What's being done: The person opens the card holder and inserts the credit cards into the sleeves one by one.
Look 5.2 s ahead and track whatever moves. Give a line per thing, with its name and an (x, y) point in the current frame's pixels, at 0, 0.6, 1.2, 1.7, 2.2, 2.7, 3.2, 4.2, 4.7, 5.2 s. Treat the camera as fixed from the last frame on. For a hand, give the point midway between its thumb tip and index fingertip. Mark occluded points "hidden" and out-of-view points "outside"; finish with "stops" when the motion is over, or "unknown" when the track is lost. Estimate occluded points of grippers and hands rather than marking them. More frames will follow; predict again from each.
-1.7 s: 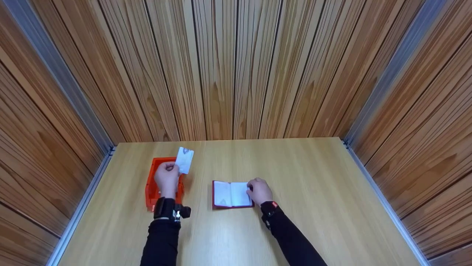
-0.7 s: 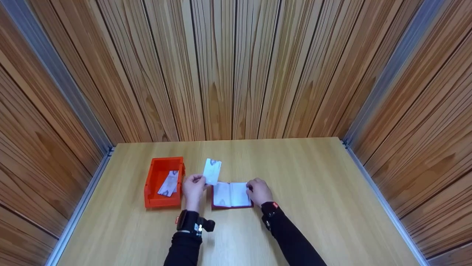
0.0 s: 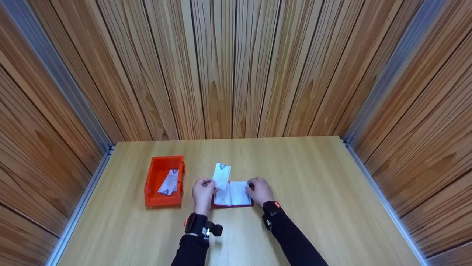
white credit card: (221, 176) (227, 178) (233, 179) (236, 180) (238, 183) (237, 185) (236, 187) (234, 191) (232, 192) (229, 193)
left hand: (217, 182) (223, 184) (228, 185) (224, 184) (216, 184) (217, 188) (216, 191) stops
right hand: (251, 186) (243, 175) (241, 179) (246, 179) (248, 181) (246, 182) (245, 184) (243, 188) (241, 190) (238, 189)

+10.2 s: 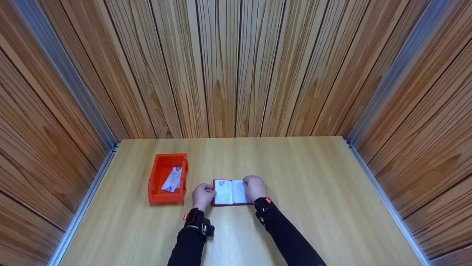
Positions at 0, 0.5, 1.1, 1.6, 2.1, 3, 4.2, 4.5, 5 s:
right hand: (248, 183) (247, 187) (242, 188) (236, 189) (231, 190) (227, 190) (227, 183) (232, 180) (245, 182)

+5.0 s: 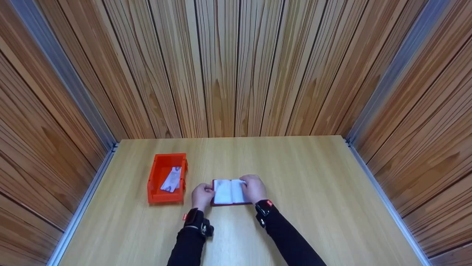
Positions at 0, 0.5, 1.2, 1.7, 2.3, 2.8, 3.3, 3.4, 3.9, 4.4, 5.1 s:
left hand: (216, 191) (216, 191) (217, 191) (211, 184) (182, 167) (175, 177) (176, 183) (176, 183) (176, 186) (177, 184) (175, 180)

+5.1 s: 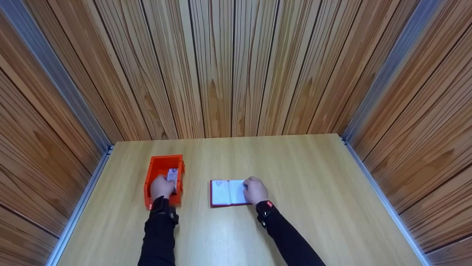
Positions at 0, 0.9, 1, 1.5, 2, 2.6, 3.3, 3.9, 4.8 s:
white credit card: (172, 179) (171, 180) (170, 179) (169, 168) (176, 159) (190, 162) (207, 166) (219, 171) (229, 176)
left hand: (172, 182) (170, 181) (169, 179) (166, 166) (173, 158) (187, 161) (204, 165) (215, 171) (226, 176)
right hand: (248, 188) (248, 188) (248, 188) (248, 188) (248, 188) (249, 188) (248, 187) (248, 176) (241, 172)

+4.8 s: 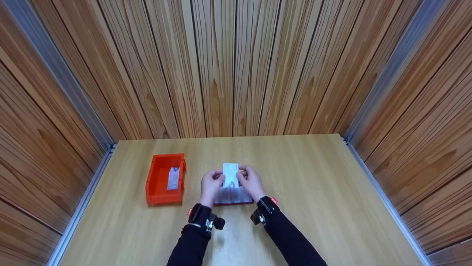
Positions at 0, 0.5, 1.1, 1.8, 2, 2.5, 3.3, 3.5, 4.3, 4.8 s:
white credit card: (230, 175) (231, 176) (234, 177) (236, 183) (237, 184) (237, 186) (235, 189) (234, 190) (230, 190) (226, 191)
left hand: (227, 175) (227, 176) (223, 177) (216, 186) (216, 189) stops
right hand: (241, 171) (241, 173) (243, 174) (246, 179) (246, 180) (246, 181) (245, 184) (244, 185) (239, 186) (236, 188)

